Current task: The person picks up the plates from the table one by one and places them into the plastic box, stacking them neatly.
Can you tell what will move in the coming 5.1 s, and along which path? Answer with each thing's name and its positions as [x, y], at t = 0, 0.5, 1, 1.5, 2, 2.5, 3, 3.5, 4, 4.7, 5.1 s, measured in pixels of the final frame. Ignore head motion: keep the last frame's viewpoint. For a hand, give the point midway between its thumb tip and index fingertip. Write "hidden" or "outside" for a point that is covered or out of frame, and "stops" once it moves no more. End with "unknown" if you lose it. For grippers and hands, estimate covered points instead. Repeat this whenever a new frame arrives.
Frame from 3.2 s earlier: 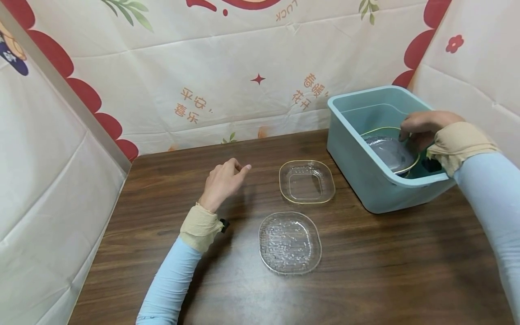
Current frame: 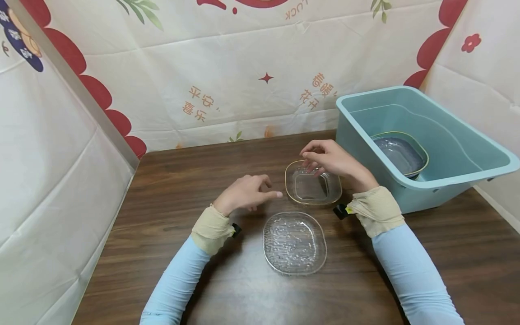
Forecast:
clear ribbed plate: [295, 243] [295, 243] [295, 241] [293, 229] [274, 192] [265, 182] [267, 184] [270, 184] [278, 174] [287, 155] [289, 137]
left hand: [284, 193] [290, 216] [286, 216] [283, 204] [270, 173] [258, 161] [259, 160] [262, 162] [258, 158] [259, 168] [263, 169]
right hand: [310, 155] [314, 152] [314, 152] [311, 154] [309, 157] [295, 163] [292, 174] [290, 174] [299, 165] [311, 147] [313, 129]

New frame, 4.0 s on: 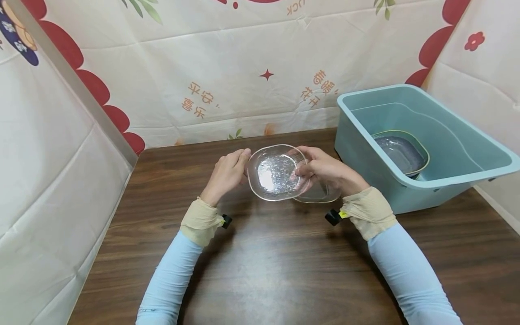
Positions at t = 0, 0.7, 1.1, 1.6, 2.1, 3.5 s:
clear ribbed plate: [278, 172] [288, 153] [289, 135] [312, 111] [358, 91] [400, 128]
left hand: [258, 156] [259, 166] [263, 168] [264, 171] [265, 172] [268, 175]
right hand: [299, 164] [311, 146] [314, 127] [338, 103] [384, 86] [426, 128]

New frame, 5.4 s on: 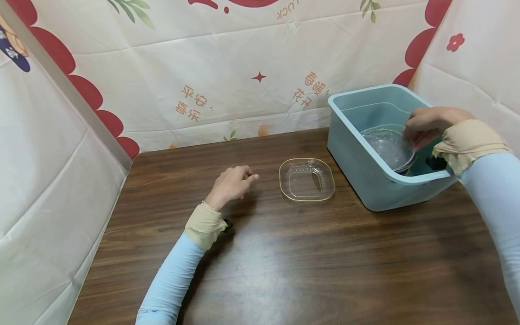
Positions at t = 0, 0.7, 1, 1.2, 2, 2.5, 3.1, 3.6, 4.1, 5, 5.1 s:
left hand: [265, 178] [266, 179] [266, 179] [266, 179] [256, 170] [253, 168] [257, 163] [295, 177] [297, 173] [293, 174] [289, 174]

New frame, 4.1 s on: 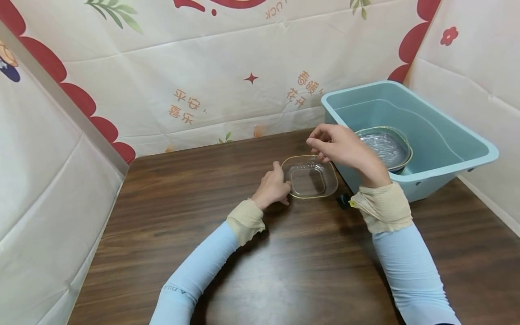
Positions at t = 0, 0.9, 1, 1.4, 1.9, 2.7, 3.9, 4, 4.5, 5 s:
clear gold-rimmed square plate: [310, 177] [303, 181] [299, 180] [278, 178] [256, 167] [260, 169] [269, 166] [272, 165] [279, 156] [284, 147]
left hand: [292, 173] [287, 174] [284, 175] [263, 175] [241, 163] [244, 161] [252, 159] [251, 158] stops
right hand: [316, 144] [314, 145] [314, 145] [311, 143] [306, 137] [288, 157] [294, 154] [296, 153] [304, 143] [310, 135]

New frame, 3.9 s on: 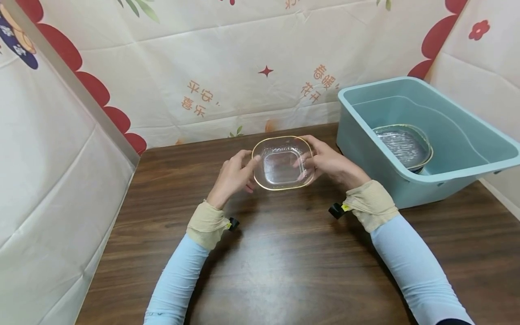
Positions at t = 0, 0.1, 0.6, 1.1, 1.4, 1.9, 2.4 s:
clear gold-rimmed square plate: [283, 162] [285, 161] [293, 152] [300, 143] [303, 138] [322, 128] [359, 105]
right hand: [309, 151] [311, 150] [320, 140] [327, 132] [331, 128] [353, 115] [387, 94]

